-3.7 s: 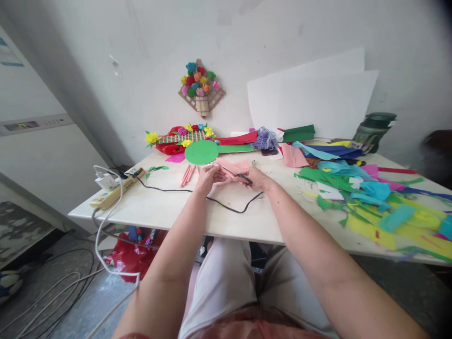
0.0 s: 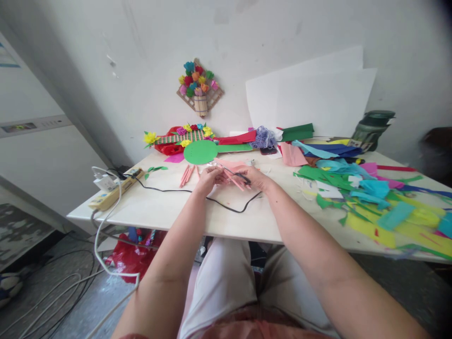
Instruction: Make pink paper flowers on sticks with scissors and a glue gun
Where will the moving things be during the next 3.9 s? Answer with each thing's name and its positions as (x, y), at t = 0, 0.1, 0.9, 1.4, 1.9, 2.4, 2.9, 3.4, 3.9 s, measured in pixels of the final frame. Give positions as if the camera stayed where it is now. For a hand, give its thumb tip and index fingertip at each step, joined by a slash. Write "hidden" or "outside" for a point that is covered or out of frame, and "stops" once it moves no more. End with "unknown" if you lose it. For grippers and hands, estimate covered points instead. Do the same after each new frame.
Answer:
black-handled scissors: (238, 176) (238, 176) (238, 172) (237, 174) (238, 174) (237, 175) (237, 175) (239, 171) (258, 156)
pink crepe paper sheet: (232, 168) (232, 168) (223, 163) (232, 168) (232, 169) (232, 168) (232, 168) (226, 166) (230, 171)
left hand: (225, 169)/(225, 173) (225, 169)/(225, 173) (223, 169)/(223, 173) (221, 169)/(221, 172) (222, 170)/(222, 173) (222, 170)/(222, 173) (222, 170)/(221, 173) (218, 167)/(219, 170) (217, 164)/(217, 168)
right hand: (230, 177)/(231, 181) (231, 177)/(231, 181) (233, 173)/(227, 172) (230, 177)/(231, 182) (233, 178)/(230, 180) (234, 180)/(229, 176) (234, 180)/(230, 175) (235, 173)/(236, 179) (253, 158)/(257, 159)

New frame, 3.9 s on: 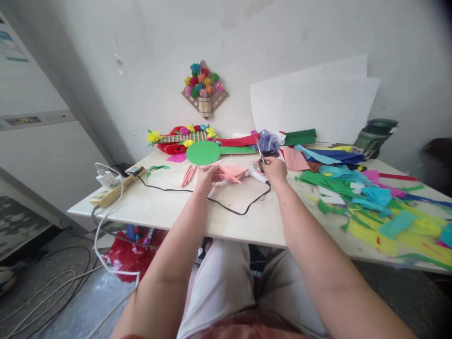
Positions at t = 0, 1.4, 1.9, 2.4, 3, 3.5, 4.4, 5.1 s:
black-handled scissors: (261, 159) hidden (278, 177) stops
right hand: (256, 161)/(259, 162) (271, 176)/(272, 173) (238, 173)/(239, 171) (232, 176)/(234, 181) (228, 179)/(234, 188) (229, 179)/(236, 188) (230, 177)/(236, 184) (228, 178)/(232, 188)

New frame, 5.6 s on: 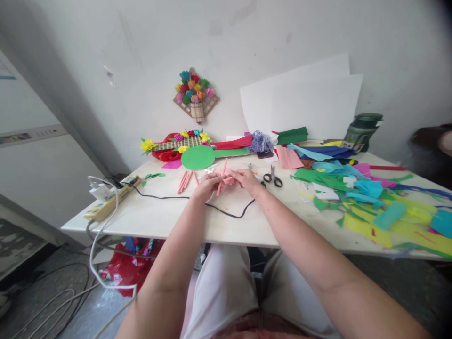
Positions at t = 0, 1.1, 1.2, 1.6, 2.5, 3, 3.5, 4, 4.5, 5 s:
pink paper-wrapped stick: (222, 178) (230, 178) (230, 178) (230, 179) (195, 167) (194, 177) stops
thin white stick: hidden hidden hidden hidden (209, 187) (209, 187) (209, 187) (211, 184) (210, 180) (221, 170)
left hand: (225, 177)/(226, 180) (231, 180)/(227, 183) (230, 180)/(227, 182) (229, 181)/(228, 182) (195, 173)/(194, 175) (196, 174)/(193, 178) (195, 178)/(194, 177) (211, 184)/(208, 182) (207, 181)/(207, 181) (217, 175)/(215, 171)
right hand: (229, 170)/(228, 179) (239, 164)/(241, 172) (239, 164)/(242, 172) (238, 164)/(242, 172) (238, 165)/(239, 168) (234, 171)/(233, 174) (232, 173)/(230, 169) (230, 173)/(227, 173) (234, 168)/(231, 167) (234, 171)/(232, 175)

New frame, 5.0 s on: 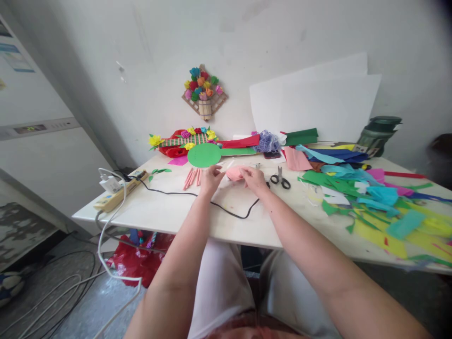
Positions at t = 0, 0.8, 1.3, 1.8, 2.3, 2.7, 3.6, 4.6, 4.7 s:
thin white stick: (227, 169) (234, 176) (226, 162) (222, 163) (216, 162) (213, 159) (221, 161) (220, 162) (213, 160)
left hand: (223, 173)/(220, 169) (240, 178)/(236, 178) (228, 168)/(228, 171) (225, 167)/(224, 172) (220, 164)/(219, 169) (219, 163)/(217, 167) (225, 165)/(224, 170) (224, 166)/(222, 170) (217, 163)/(216, 167)
right hand: (240, 170)/(238, 174) (241, 165)/(244, 175) (251, 160)/(250, 164) (260, 167)/(258, 162) (253, 176)/(243, 175) (248, 168)/(245, 166) (251, 167)/(249, 163) (254, 164)/(256, 156) (255, 164)/(257, 155)

